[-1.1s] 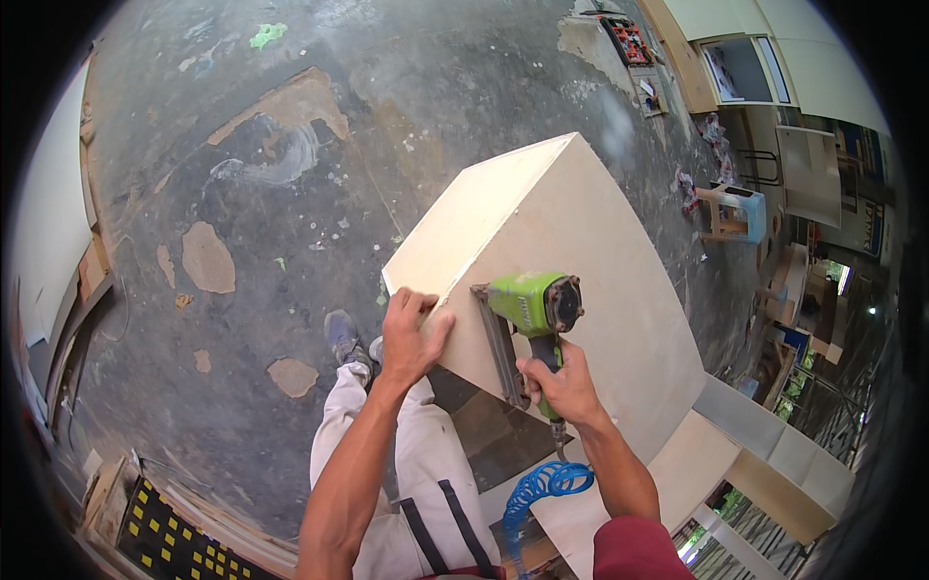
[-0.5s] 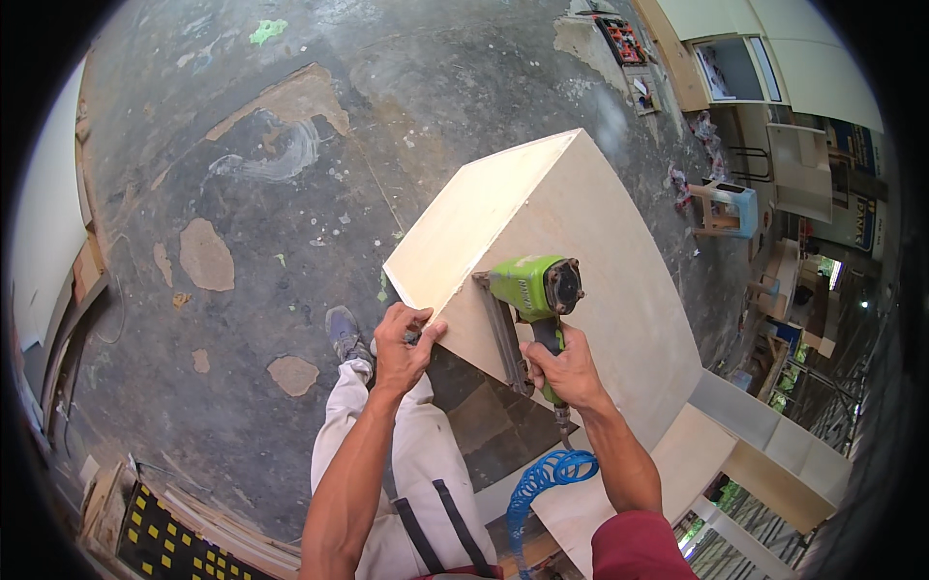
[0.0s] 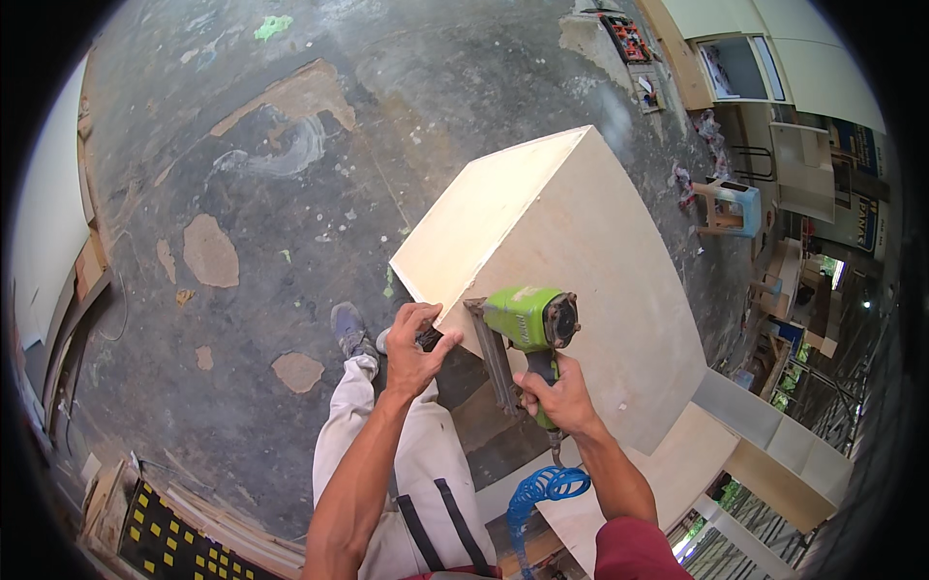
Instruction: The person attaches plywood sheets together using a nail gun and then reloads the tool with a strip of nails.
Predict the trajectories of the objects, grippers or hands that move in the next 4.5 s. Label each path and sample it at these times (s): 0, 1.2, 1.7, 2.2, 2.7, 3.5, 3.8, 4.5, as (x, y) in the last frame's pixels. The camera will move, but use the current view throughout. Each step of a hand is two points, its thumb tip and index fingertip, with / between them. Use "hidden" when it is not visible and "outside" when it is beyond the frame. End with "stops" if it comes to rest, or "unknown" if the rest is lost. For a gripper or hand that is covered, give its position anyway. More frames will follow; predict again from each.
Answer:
green pneumatic nail gun: (525, 336) (518, 341) (509, 350) (500, 359) (463, 481) (397, 488) (392, 456) (408, 439)
left hand: (457, 331)/(441, 310) (456, 332)/(439, 310) (453, 333)/(439, 309) (445, 331)/(432, 307) (405, 306)/(395, 291) (345, 170)/(329, 154) (343, 129)/(325, 122) (323, 127)/(310, 122)
right hand: (515, 373)/(521, 371) (508, 378)/(511, 367) (501, 388)/(505, 376) (490, 400)/(498, 387) (451, 497)/(464, 497) (386, 488)/(401, 489) (379, 454)/(388, 460) (396, 427)/(395, 428)

